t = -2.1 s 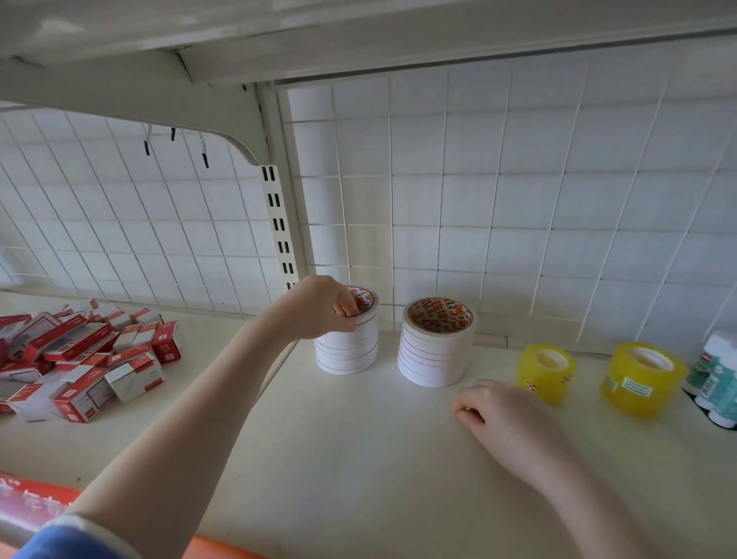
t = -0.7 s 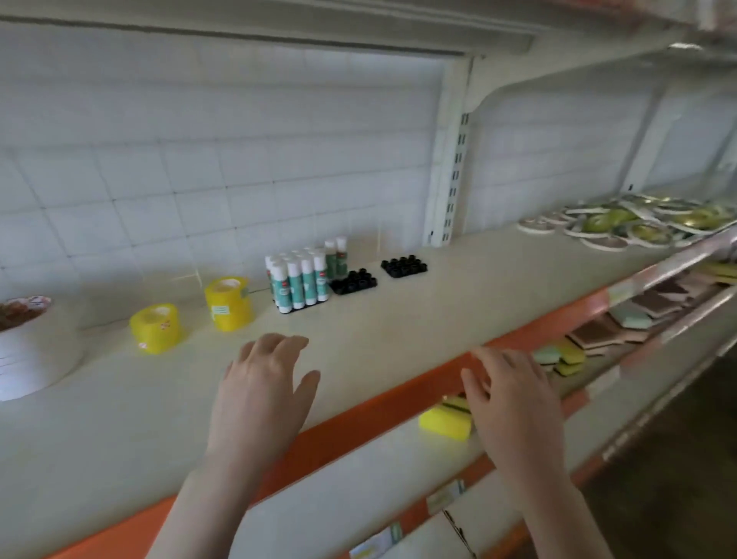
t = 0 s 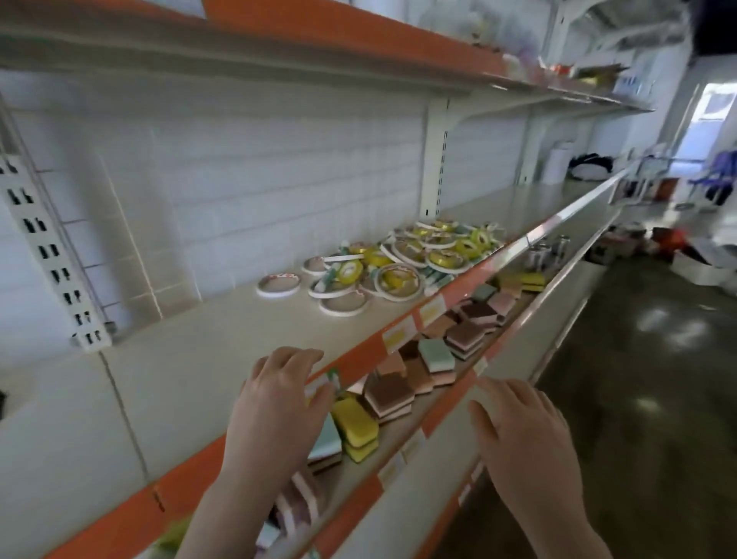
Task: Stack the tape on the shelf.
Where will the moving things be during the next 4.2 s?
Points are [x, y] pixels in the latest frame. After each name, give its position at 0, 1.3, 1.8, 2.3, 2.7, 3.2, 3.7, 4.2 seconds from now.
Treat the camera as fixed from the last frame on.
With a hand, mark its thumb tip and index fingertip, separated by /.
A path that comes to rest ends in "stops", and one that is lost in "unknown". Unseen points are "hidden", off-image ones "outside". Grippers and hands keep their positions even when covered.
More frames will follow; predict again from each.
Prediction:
white double-sided tape roll: hidden [439, 237] [441, 229] [441, 232] [437, 230] [406, 236] [248, 333] outside
white double-sided tape roll: hidden [417, 249] [418, 249] [412, 248] [399, 236] [361, 258] [92, 449] hidden
left hand: [327, 382]/[321, 350] [395, 255]/[383, 243] [411, 248]/[411, 252] [421, 261]/[417, 261] [414, 242]/[405, 252] [380, 264]/[367, 276] [151, 462]/[135, 479] unknown
right hand: [468, 408]/[470, 386] [437, 256]/[438, 255] [446, 248]/[444, 240] [447, 253]/[445, 243] [444, 253]/[440, 242] [415, 258]/[411, 246] [266, 372]/[267, 366] outside

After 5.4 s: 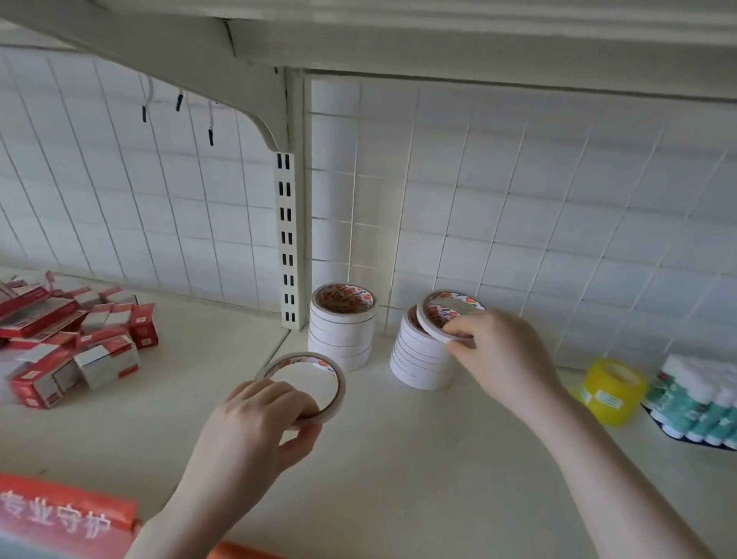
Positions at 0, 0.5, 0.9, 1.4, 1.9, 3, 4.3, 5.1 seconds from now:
white double-sided tape roll: [453, 315] [434, 316] [434, 315] [440, 317] stops
white double-sided tape roll: [302, 388] [299, 395] [300, 398] [289, 354] [346, 285] [351, 294] stops
left hand: [313, 420]/[303, 427] [311, 427]/[305, 435] [312, 430]/[306, 437] [302, 386]/[295, 388] [358, 299]/[352, 299] [362, 313]/[361, 317] [357, 318]/[347, 312] [340, 358]/[329, 312]
right hand: [456, 337]/[452, 339] [440, 337]/[439, 336] [439, 339]/[443, 339] [460, 358]/[459, 368] [444, 418]/[452, 431] [451, 470]/[450, 443] [440, 414]/[431, 408] [488, 423]/[486, 414]

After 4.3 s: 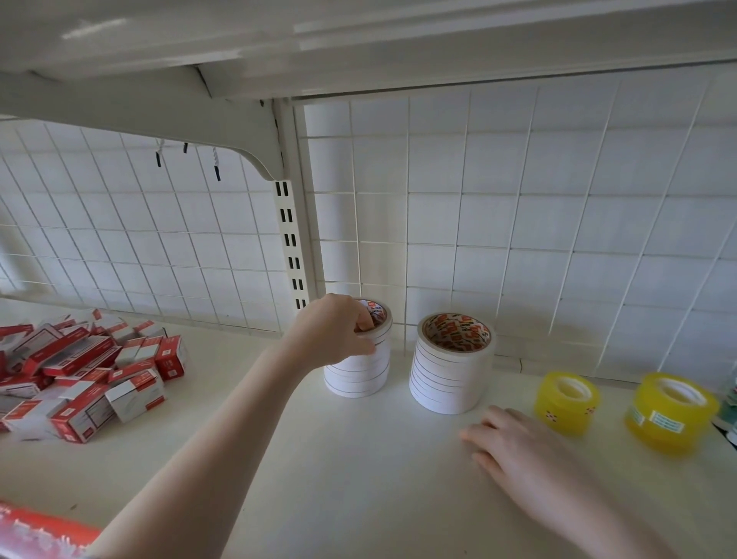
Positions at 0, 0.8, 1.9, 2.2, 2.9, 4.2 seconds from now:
left hand: [368, 341]/[359, 334] [347, 387]/[334, 338] outside unknown
right hand: [462, 443]/[453, 436] [515, 455]/[513, 444] unknown

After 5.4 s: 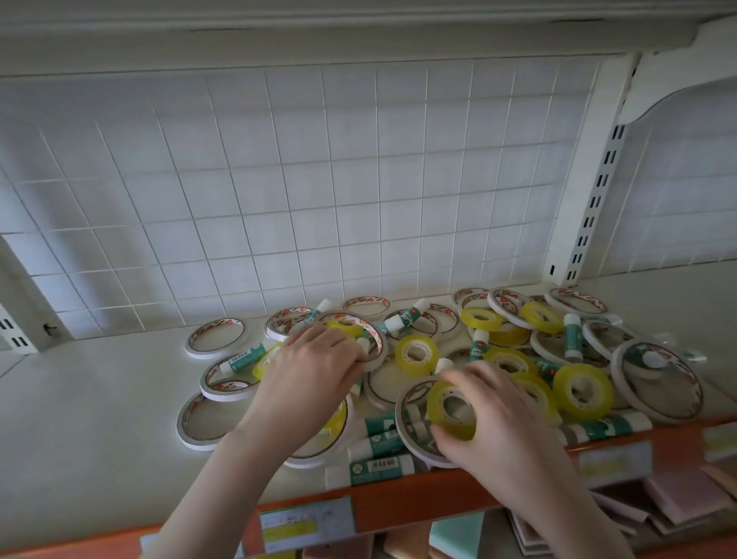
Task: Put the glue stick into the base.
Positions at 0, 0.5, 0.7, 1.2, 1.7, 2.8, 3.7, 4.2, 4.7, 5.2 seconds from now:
white double-sided tape roll: [350, 341] [124, 403] outside outside outside outside outside outside outside outside
small yellow tape roll: [456, 409] [328, 414] [188, 447] outside outside outside outside outside outside outside
left hand: [359, 365]/[353, 373] [154, 423]/[156, 424] outside outside outside outside outside outside outside outside
right hand: [425, 436]/[434, 382] [308, 455]/[315, 395] [179, 492]/[184, 428] outside outside outside outside outside outside outside

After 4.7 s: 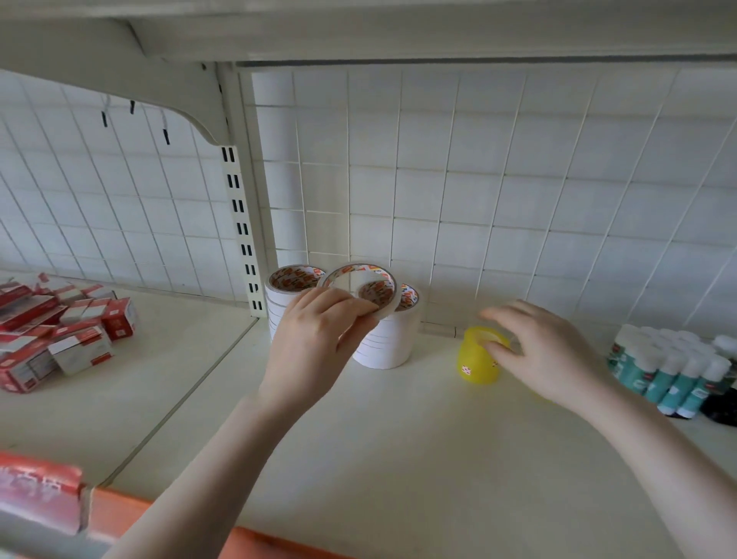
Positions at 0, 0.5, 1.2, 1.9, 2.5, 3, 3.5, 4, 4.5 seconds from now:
white double-sided tape roll: [358, 293] [383, 284] [391, 292] stops
left hand: [373, 309]/[369, 308] [400, 295]/[393, 301] [408, 309]/[405, 306] [408, 315]/[408, 309] [378, 356]/[380, 324] [456, 458]/[443, 400] outside unknown
right hand: [486, 343]/[478, 314] [484, 421]/[483, 426] [493, 407]/[489, 418] [489, 406]/[488, 420] [507, 420]/[496, 404] outside outside unknown

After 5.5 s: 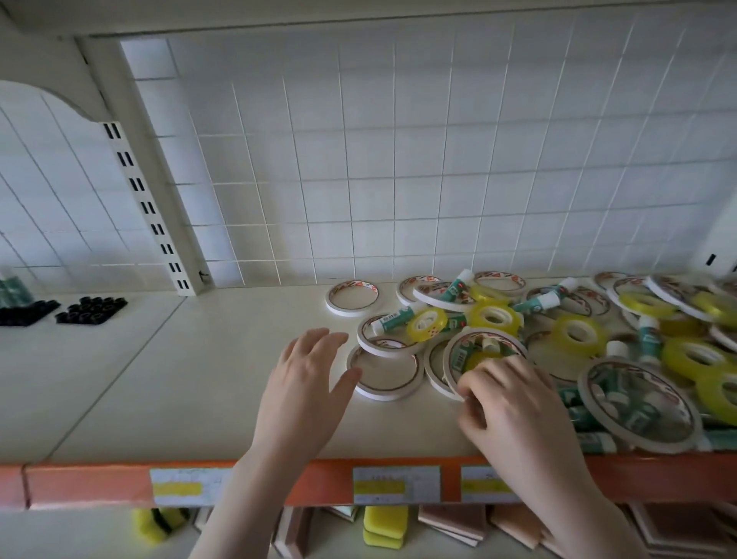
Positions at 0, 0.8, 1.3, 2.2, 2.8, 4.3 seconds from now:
white double-sided tape roll: [485, 363] [489, 365] [543, 352] [539, 347] [302, 357] outside
small yellow tape roll: [426, 324] [426, 324] [429, 322] [426, 328] [170, 383] outside
left hand: [355, 361]/[345, 325] [394, 334]/[390, 308] [438, 324]/[428, 320] [451, 335]/[420, 298] [188, 388]/[160, 347] outside
right hand: [471, 419]/[471, 403] [492, 423]/[483, 403] [536, 412]/[532, 386] [525, 391]/[527, 376] [297, 393]/[303, 396] outside

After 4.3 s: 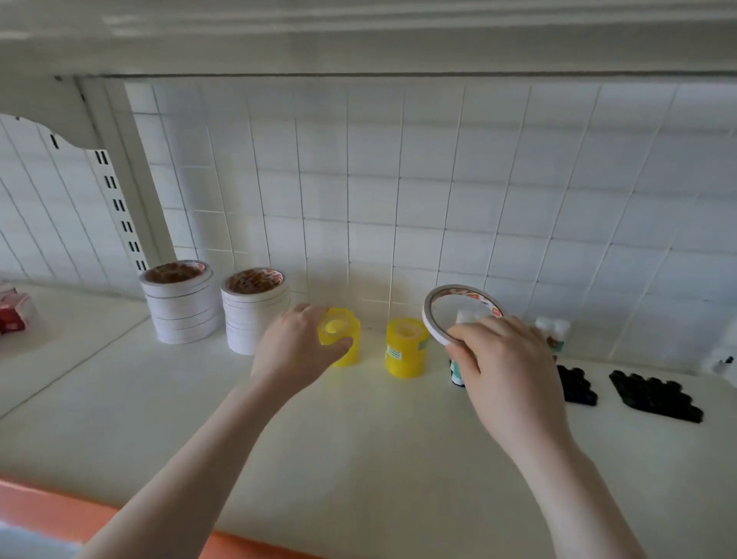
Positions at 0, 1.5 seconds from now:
white double-sided tape roll: [464, 316] [440, 310]
left hand: [350, 335]/[331, 303] [358, 331]/[340, 290]
right hand: [457, 338]/[461, 354] [431, 330]/[435, 341]

